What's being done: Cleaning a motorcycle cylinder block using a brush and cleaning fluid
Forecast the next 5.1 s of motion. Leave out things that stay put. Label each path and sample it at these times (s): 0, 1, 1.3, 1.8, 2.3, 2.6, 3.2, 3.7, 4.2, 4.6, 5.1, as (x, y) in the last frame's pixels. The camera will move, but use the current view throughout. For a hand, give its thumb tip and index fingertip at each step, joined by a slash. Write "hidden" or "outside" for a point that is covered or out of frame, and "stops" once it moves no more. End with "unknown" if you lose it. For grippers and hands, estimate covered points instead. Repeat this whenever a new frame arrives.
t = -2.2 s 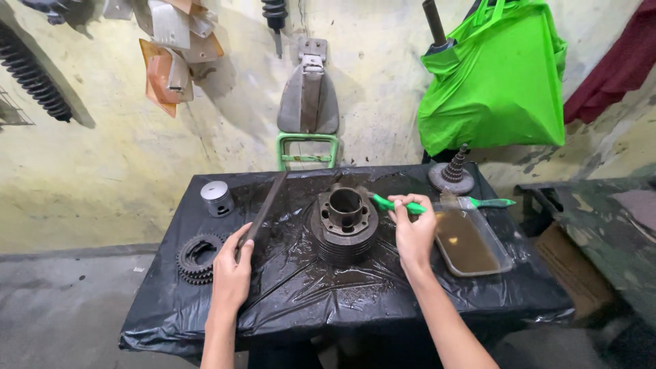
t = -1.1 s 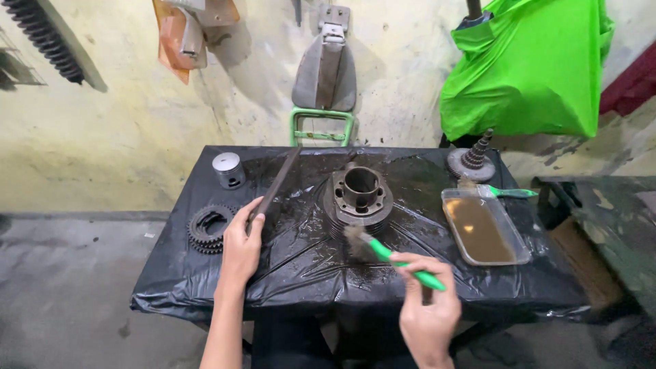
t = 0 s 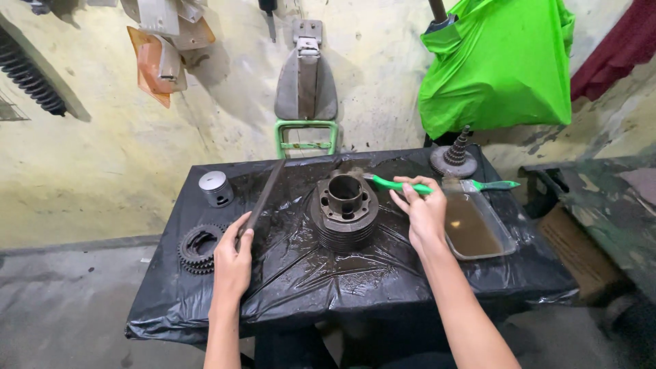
green-handled paintbrush: (390, 184) (372, 259) (420, 242) (398, 185) (425, 246) (501, 224) (489, 219) (425, 234) (395, 251) (368, 258) (364, 250)
right hand: (405, 185)/(411, 181) (393, 268)/(392, 272) (446, 240)/(460, 244) (415, 180)/(425, 178) (450, 247)/(457, 247) (526, 226)/(538, 225) (503, 211)/(508, 210) (444, 240)/(451, 232) (418, 264)/(420, 263) (386, 278)/(384, 278) (383, 268)/(382, 271)

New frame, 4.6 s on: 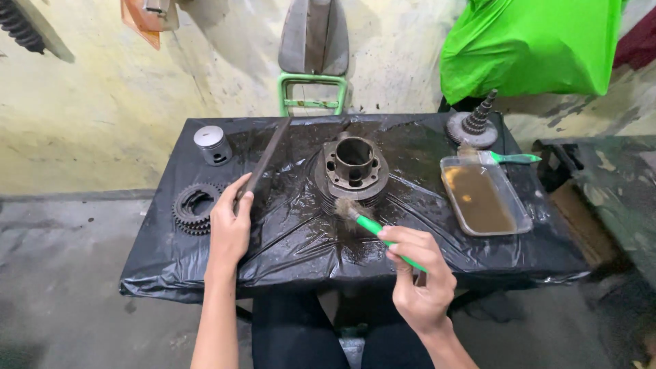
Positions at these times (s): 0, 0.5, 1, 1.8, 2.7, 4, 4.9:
green-handled paintbrush: (376, 229) (372, 220) (403, 216) (404, 230) (424, 206) (303, 208) (296, 152)
right hand: (394, 251)/(392, 252) (392, 240)/(390, 243) (426, 236)/(423, 237) (421, 244)/(414, 252) (442, 224)/(438, 227) (279, 227)/(269, 227) (275, 169)/(267, 167)

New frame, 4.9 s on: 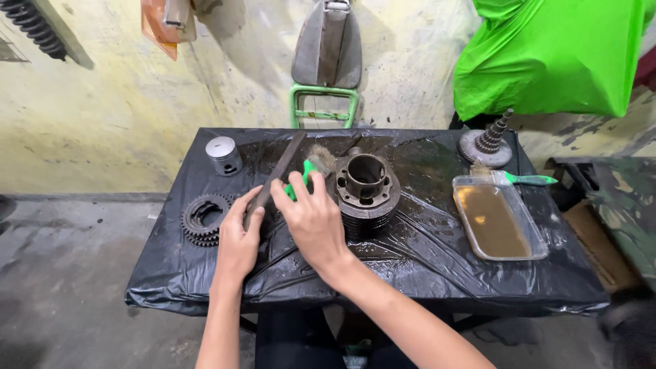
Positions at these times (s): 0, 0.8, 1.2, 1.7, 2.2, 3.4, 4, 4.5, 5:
green-handled paintbrush: (308, 172) (310, 196) (305, 202) (305, 195) (309, 173) (313, 216) (314, 225) (309, 218) (306, 219)
right hand: (286, 188)/(278, 186) (293, 214)/(279, 201) (282, 220)/(270, 215) (283, 215)/(272, 207) (291, 195)/(279, 185) (299, 238)/(289, 235) (305, 256)/(284, 241) (292, 247)/(276, 233) (293, 251)/(273, 237)

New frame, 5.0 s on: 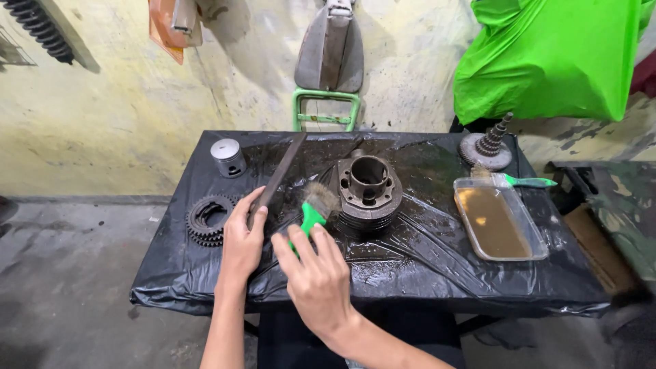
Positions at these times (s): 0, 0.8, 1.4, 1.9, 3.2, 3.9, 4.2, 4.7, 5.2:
green-handled paintbrush: (311, 217) (315, 185) (314, 201) (311, 192) (314, 171) (313, 171) (310, 214) (316, 168) (316, 172)
right hand: (298, 249)/(278, 235) (292, 208)/(282, 197) (291, 224)/(282, 212) (287, 217)/(280, 202) (293, 191)/(287, 177) (292, 188)/(281, 179) (286, 239)/(273, 231) (293, 181)/(284, 177) (293, 190)/(285, 182)

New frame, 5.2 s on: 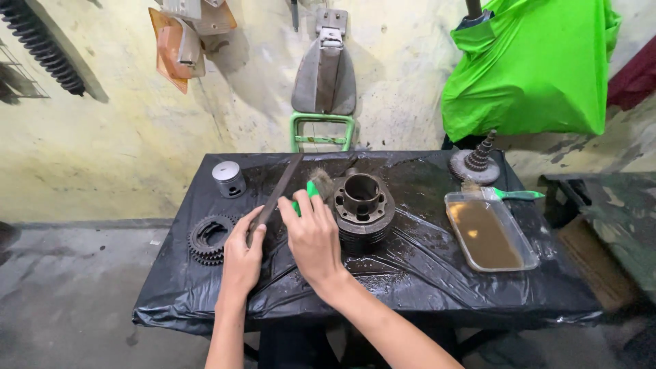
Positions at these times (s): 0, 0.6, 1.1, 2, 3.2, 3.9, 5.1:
green-handled paintbrush: (312, 190) (317, 197) (373, 264) (391, 251) (428, 235) (441, 214) (419, 168)
right hand: (290, 207)/(283, 199) (306, 221)/(299, 212) (385, 282)/(375, 278) (422, 247)/(424, 243) (462, 230)/(470, 231) (478, 210)/(487, 209) (446, 154)/(454, 153)

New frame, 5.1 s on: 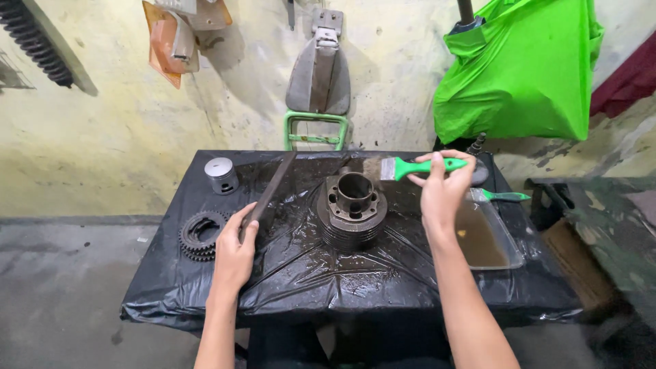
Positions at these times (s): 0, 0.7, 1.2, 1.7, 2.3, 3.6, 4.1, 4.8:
green-handled paintbrush: (412, 167) (381, 159) (414, 241) (375, 263) (422, 213) (422, 242) (409, 250) (401, 181)
right hand: (439, 154)/(446, 153) (401, 140)/(407, 139) (443, 236)/(437, 232) (393, 280)/(396, 250) (443, 224)/(441, 222) (448, 258)/(440, 246) (438, 266)/(429, 259) (424, 188)/(418, 185)

